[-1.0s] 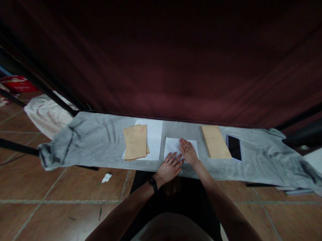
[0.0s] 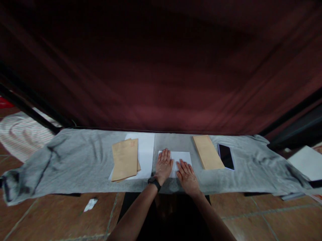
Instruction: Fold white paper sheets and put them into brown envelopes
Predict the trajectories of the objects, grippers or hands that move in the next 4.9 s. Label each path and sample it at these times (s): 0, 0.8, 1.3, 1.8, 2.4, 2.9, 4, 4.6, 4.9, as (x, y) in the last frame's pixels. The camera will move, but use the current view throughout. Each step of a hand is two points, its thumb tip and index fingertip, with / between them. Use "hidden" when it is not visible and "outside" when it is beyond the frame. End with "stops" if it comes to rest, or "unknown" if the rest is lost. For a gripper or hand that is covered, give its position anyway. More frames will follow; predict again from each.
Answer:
left hand: (172, 161)/(170, 152) (168, 164)/(164, 154) (169, 164)/(165, 154) (169, 164)/(165, 153) (168, 167)/(165, 156) (174, 178)/(177, 168) (174, 180)/(175, 168) (174, 164)/(173, 155) (168, 163)/(166, 153)
right hand: (178, 173)/(177, 163) (175, 163)/(176, 154) (185, 167)/(187, 158) (181, 179)/(181, 167) (187, 179)/(189, 167) (180, 180)/(179, 168) (178, 167)/(176, 158) stops

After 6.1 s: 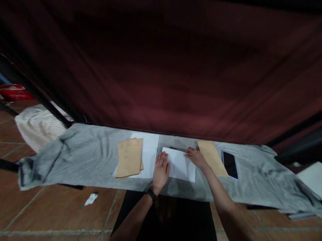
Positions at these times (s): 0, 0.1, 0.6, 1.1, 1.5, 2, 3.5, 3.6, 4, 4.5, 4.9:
folded white paper sheet: (179, 164) (178, 155) (177, 164) (177, 167) (178, 167) (179, 167) (182, 164) (182, 167) (181, 168) (183, 165) (182, 163)
left hand: (168, 164)/(168, 154) (166, 164)/(166, 154) (157, 174)/(155, 164) (183, 171)/(182, 160) (174, 166)/(173, 157) (174, 168)/(175, 159) (168, 185)/(176, 172) (171, 190)/(181, 176) (172, 183)/(177, 180) (172, 170)/(173, 168) (171, 165)/(170, 156)
right hand: (187, 154)/(186, 155) (189, 151)/(188, 151) (190, 177)/(183, 173) (189, 184)/(183, 181) (191, 185)/(185, 183) (177, 167)/(176, 160) (195, 169)/(194, 171) (195, 173)/(193, 175) (199, 180)/(194, 175) (194, 175)/(191, 174) (194, 170)/(194, 164)

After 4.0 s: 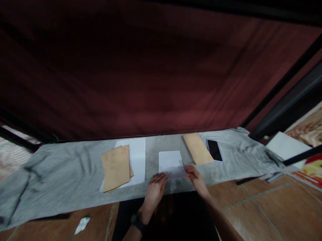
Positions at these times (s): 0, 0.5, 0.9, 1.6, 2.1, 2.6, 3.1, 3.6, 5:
left hand: (164, 181)/(169, 178) (162, 170)/(163, 167) (161, 165)/(159, 157) (169, 164)/(171, 157) (167, 165)/(163, 157) (164, 167)/(163, 157) (166, 165)/(164, 156) (168, 166)/(166, 156) (157, 164)/(156, 156)
right hand: (189, 172)/(184, 168) (183, 168)/(181, 168) (183, 164)/(183, 158) (173, 170)/(169, 161) (179, 164)/(179, 156) (168, 164)/(167, 156) (179, 163)/(180, 155) (182, 164)/(181, 156) (172, 164)/(170, 155)

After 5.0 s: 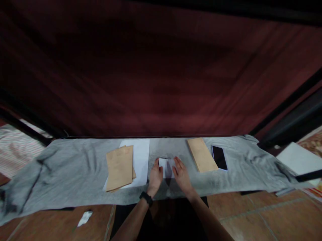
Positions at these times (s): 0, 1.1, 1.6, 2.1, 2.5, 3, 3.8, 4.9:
left hand: (160, 167)/(159, 159) (166, 173)/(163, 163) (166, 173)/(163, 163) (178, 171)/(177, 162) (168, 171)/(166, 161) (166, 172)/(165, 161) (168, 173)/(165, 162) (169, 175)/(165, 163)
right hand: (175, 169)/(174, 159) (182, 172)/(182, 163) (179, 178)/(179, 167) (181, 178)/(179, 168) (179, 175)/(178, 166) (176, 172)/(175, 162) (173, 174)/(172, 165) (176, 164)/(172, 161)

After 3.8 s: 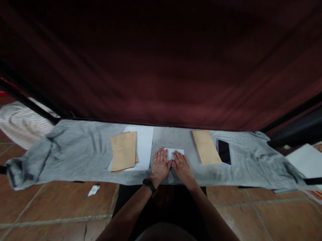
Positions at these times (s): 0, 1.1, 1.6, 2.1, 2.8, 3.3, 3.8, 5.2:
folded white paper sheet: (173, 157) (174, 158) (179, 148) (174, 157) stops
left hand: (170, 161)/(167, 151) (170, 163)/(168, 152) (166, 157)/(160, 149) (164, 157)/(163, 145) (173, 167)/(174, 156) (166, 162)/(165, 152) (167, 163)/(165, 151) (168, 162)/(169, 152)
right hand: (175, 163)/(174, 154) (178, 154)/(174, 151) (182, 155)/(182, 157) (184, 160)/(185, 160) (173, 162)/(172, 153) (176, 162)/(176, 152) (183, 165)/(184, 155) (173, 159)/(172, 151)

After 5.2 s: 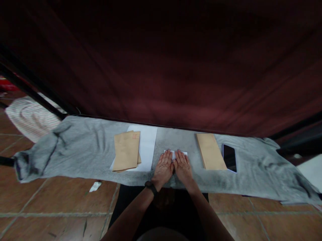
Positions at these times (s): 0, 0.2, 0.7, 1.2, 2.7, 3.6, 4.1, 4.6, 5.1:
brown envelope: (127, 151) (127, 151) (127, 151) (127, 151) (127, 151) (125, 153) (126, 153) (122, 156) (137, 157)
left hand: (171, 164)/(172, 154) (171, 164)/(171, 153) (168, 170)/(168, 159) (167, 164)/(169, 164) (170, 167)/(168, 156) (123, 162)/(112, 157) (118, 163)/(111, 158) (113, 165)/(109, 166) (142, 171)/(139, 173)
right hand: (175, 162)/(175, 153) (179, 163)/(180, 154) (184, 166)/(186, 156) (184, 171)/(182, 163) (178, 167)/(178, 157) (183, 170)/(185, 159) (184, 169)/(185, 159) (184, 170)/(185, 159) (163, 172)/(163, 163)

